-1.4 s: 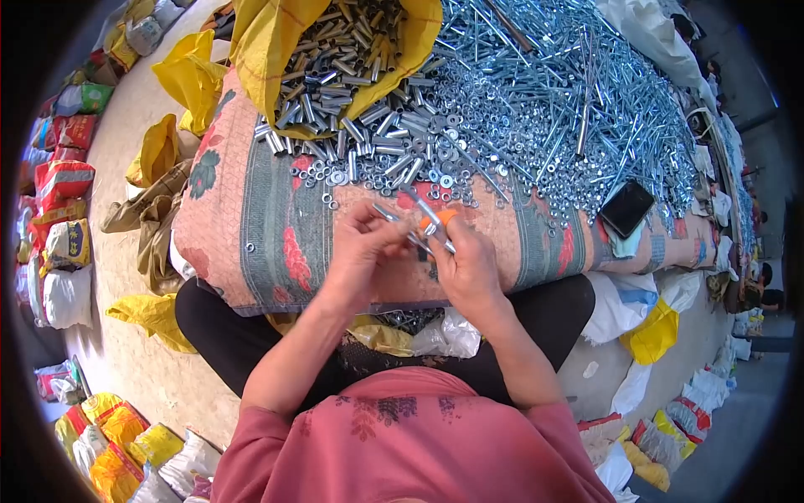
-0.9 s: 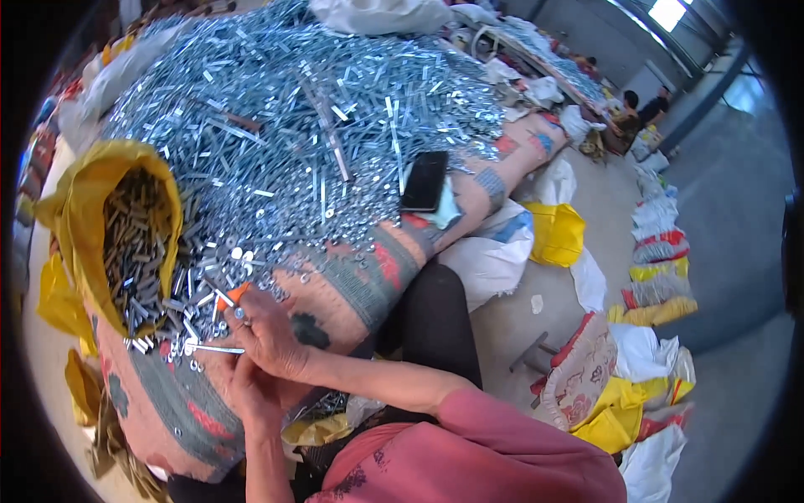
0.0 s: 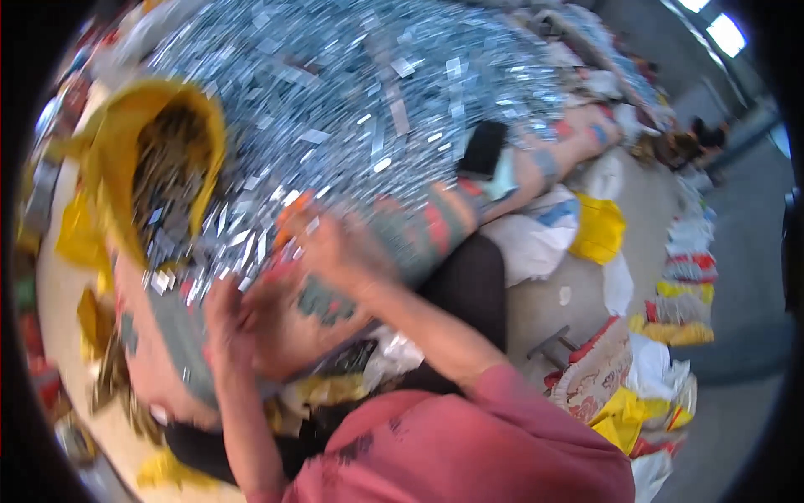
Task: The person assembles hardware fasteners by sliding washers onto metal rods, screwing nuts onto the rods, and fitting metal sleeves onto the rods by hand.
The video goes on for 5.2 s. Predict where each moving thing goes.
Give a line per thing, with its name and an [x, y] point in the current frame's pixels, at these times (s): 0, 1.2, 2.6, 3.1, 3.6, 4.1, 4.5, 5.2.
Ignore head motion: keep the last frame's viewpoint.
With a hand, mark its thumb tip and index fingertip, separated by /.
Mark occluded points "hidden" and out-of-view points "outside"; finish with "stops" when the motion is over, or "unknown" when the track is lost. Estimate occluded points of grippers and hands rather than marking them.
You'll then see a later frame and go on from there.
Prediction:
long threaded metal rod: hidden [219, 278] [240, 262] [226, 278] [231, 289] [247, 291] [244, 291] [297, 298]
long threaded metal rod: hidden [311, 275] [246, 254] [231, 268] [234, 279] [253, 287] [251, 286] [306, 295]
long threaded metal rod: hidden [346, 270] [321, 287] [310, 323] [278, 295] [270, 293] [257, 273] [312, 286]
short metal sleeve: hidden hidden [271, 269] [274, 292] hidden hidden hidden hidden
left hand: [226, 274]/[226, 288] [241, 288]/[251, 294] [259, 268]/[267, 280] [258, 280]/[271, 292] [270, 286]/[283, 291] [272, 298]/[286, 291] [273, 308]/[284, 294] [310, 323]/[309, 310]
right hand: [286, 235]/[283, 227] [305, 284]/[290, 274] [366, 285]/[321, 254] [315, 337]/[289, 312] [301, 324]/[289, 263] [325, 256]/[314, 245] [319, 263]/[315, 253] [317, 249]/[316, 247]

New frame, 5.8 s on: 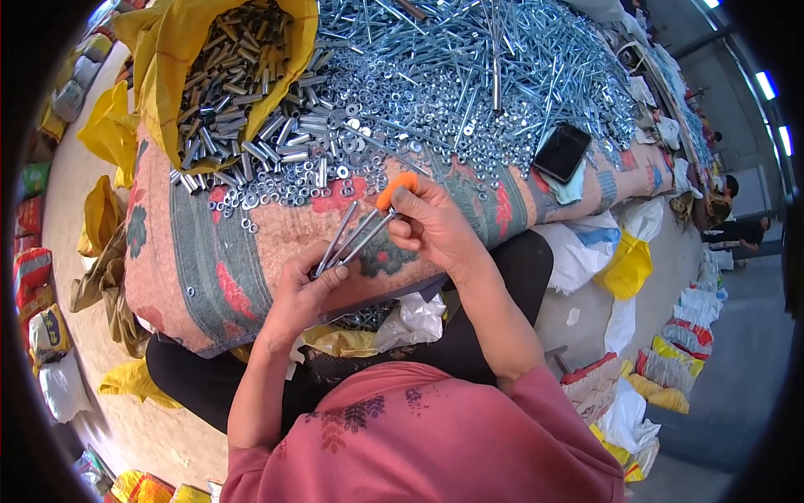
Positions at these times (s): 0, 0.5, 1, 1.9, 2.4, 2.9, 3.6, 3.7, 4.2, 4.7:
long threaded metal rod: [335, 239] [332, 226] [338, 221] [356, 243] [360, 244] [358, 237] [327, 224] [340, 232] [348, 238] [338, 273]
long threaded metal rod: [352, 238] [346, 223] [351, 222] [370, 245] [370, 243] [371, 233] [331, 223] [344, 231] [353, 238] [346, 278]
long threaded metal rod: [368, 238] [371, 218] [373, 217] [397, 249] [400, 243] [403, 238] [395, 219] [405, 227] [411, 232] [386, 266]
short metal sleeve: hidden hidden hidden hidden hidden hidden [364, 253] [375, 260] [382, 266] [357, 293]
flat metal washer: [392, 211] [354, 255] [361, 243] [373, 273] [373, 270] [383, 265] [384, 253] [384, 250] [387, 258] hidden
left hand: [349, 273]/[351, 261] [357, 261]/[359, 249] [358, 258]/[358, 250] [367, 283]/[372, 274] [362, 268]/[372, 271] [372, 271]/[387, 269] [362, 262]/[356, 266] [370, 267]/[362, 272] [373, 270]/[370, 277] [351, 302]/[345, 287]
right hand: [401, 191]/[391, 202] [419, 201]/[410, 189] [455, 164]/[456, 163] [407, 240]/[402, 224] [415, 240]/[403, 228] [397, 256]/[384, 245] [415, 215]/[402, 206] [423, 198]/[409, 188] [420, 209]/[397, 200] [387, 258]/[379, 252]

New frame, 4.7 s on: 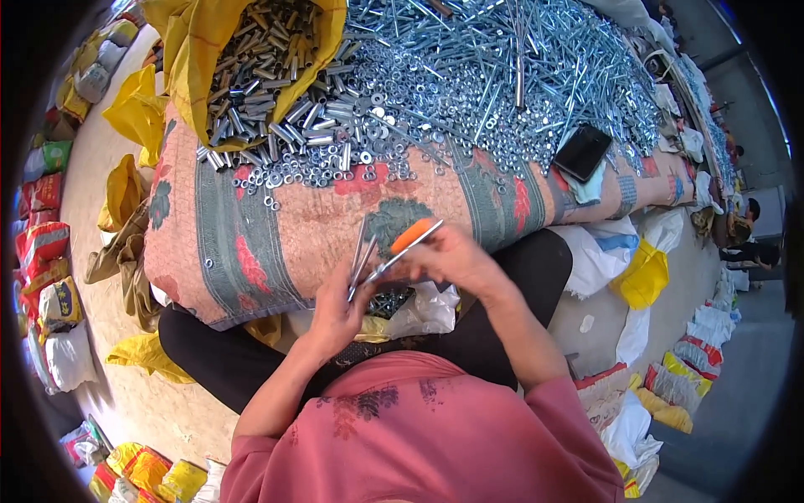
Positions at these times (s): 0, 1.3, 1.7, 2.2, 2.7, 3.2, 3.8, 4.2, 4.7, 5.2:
long threaded metal rod: [357, 255] [334, 215] [339, 219] [357, 230] [356, 229] [354, 222] [356, 221] [366, 230] [364, 231] [384, 231]
long threaded metal rod: [364, 262] [347, 210] [359, 213] [378, 225] [384, 237] [393, 226] [391, 222] [396, 234] [396, 249] [424, 216]
flat metal washer: hidden hidden hidden [399, 201] [405, 215] [372, 250] [374, 246] [378, 254] [372, 269] [400, 246]
left hand: [367, 285]/[363, 269] [346, 243]/[359, 235] [350, 245]/[359, 240] [358, 255]/[358, 250] [363, 260]/[364, 257] [367, 256]/[367, 254] [370, 252]/[369, 254] [373, 261]/[372, 259] [368, 273]/[370, 271] [383, 263]/[388, 263]
right hand: [405, 243]/[398, 237] [393, 179]/[390, 166] [396, 179]/[404, 169] [398, 191]/[393, 192] [408, 191]/[395, 204] [458, 164]/[471, 153] [483, 146]/[487, 138] [417, 212]/[414, 202] [403, 242]/[398, 226] [409, 237]/[404, 222]

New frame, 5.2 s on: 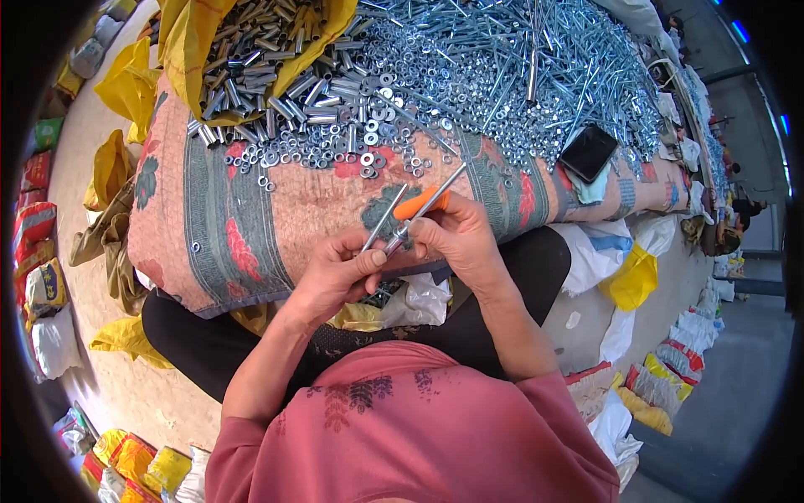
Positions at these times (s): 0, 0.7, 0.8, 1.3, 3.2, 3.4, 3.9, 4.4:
long threaded metal rod: [384, 219] [355, 204] [370, 215] [362, 210] [398, 220] [403, 230] [400, 221] [414, 218]
short metal sleeve: [394, 244] [377, 234] [390, 243] [385, 238] hidden hidden hidden hidden
flat metal washer: hidden hidden hidden hidden [416, 194] [426, 198] [426, 195] [438, 189]
left hand: [383, 253]/[387, 252] [372, 244]/[364, 246] [380, 248]/[370, 250] [376, 248]/[369, 250] [373, 243]/[379, 240] [371, 249]/[379, 243] [372, 240]/[380, 246] [390, 241]/[395, 243]
right hand: [413, 227]/[407, 211] [428, 216]/[409, 211] [452, 190]/[425, 182] [419, 220]/[407, 204] [423, 192]/[417, 187] [431, 197]/[425, 190] [434, 199]/[429, 190] [435, 198]/[442, 190]

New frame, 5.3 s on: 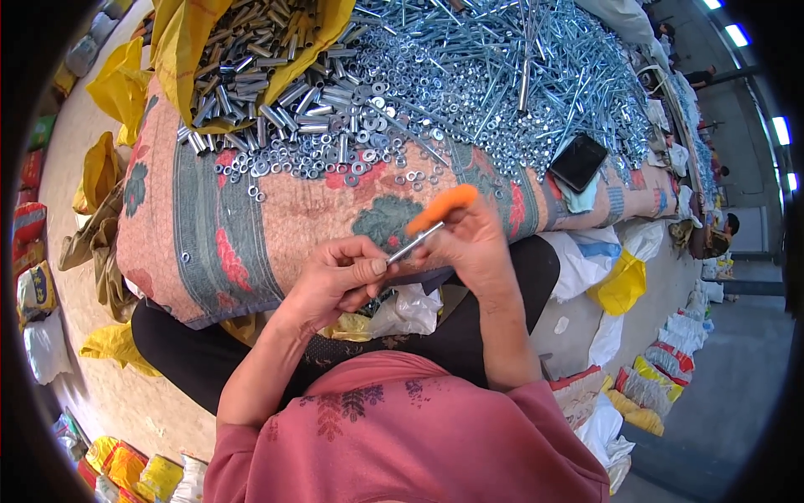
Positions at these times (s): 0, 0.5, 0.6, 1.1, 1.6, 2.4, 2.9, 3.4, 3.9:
long threaded metal rod: [415, 243] [406, 240] [397, 234] [388, 217] [393, 222] [383, 263] [407, 234] [385, 236] [347, 234]
flat metal washer: [401, 239] [386, 259] [378, 255] [374, 240] [368, 253] [360, 274] [356, 267] [352, 259] [317, 266]
left hand: [382, 261]/[387, 269] [376, 263]/[375, 267] [373, 259]/[372, 264] [367, 246]/[365, 252] [371, 248]/[369, 256] [354, 274]/[350, 280] [360, 255]/[366, 255] [339, 270]/[350, 273] [318, 280]/[334, 296]
right hand: [422, 238]/[424, 213] [475, 151]/[483, 146] [473, 149]/[481, 147] [470, 140]/[474, 139] [420, 211]/[421, 207] [414, 249]/[409, 238] [405, 243]/[398, 229] [369, 243]/[360, 229] [373, 244]/[352, 224]

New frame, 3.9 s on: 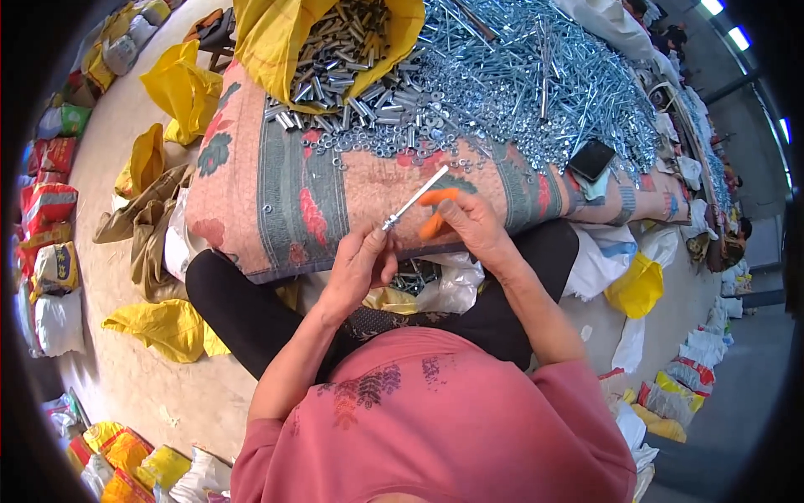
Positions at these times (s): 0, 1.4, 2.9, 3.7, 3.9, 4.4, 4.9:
long threaded metal rod: hidden hidden hidden hidden hidden [489, 66] [471, 135]
short metal sleeve: hidden hidden hidden [388, 179] [392, 179] [402, 179] [412, 179]
left hand: [391, 231]/[399, 252] [339, 170]/[341, 159] [315, 140]/[314, 133] [389, 186]/[389, 173] [389, 186]/[389, 174] [388, 189]/[387, 179] [408, 183]/[414, 178]
right hand: [438, 202]/[418, 194] [504, 97]/[505, 85] [492, 113]/[502, 100] [496, 103]/[498, 89] [499, 92]/[505, 83] [506, 92]/[504, 87] [499, 105]/[496, 98]

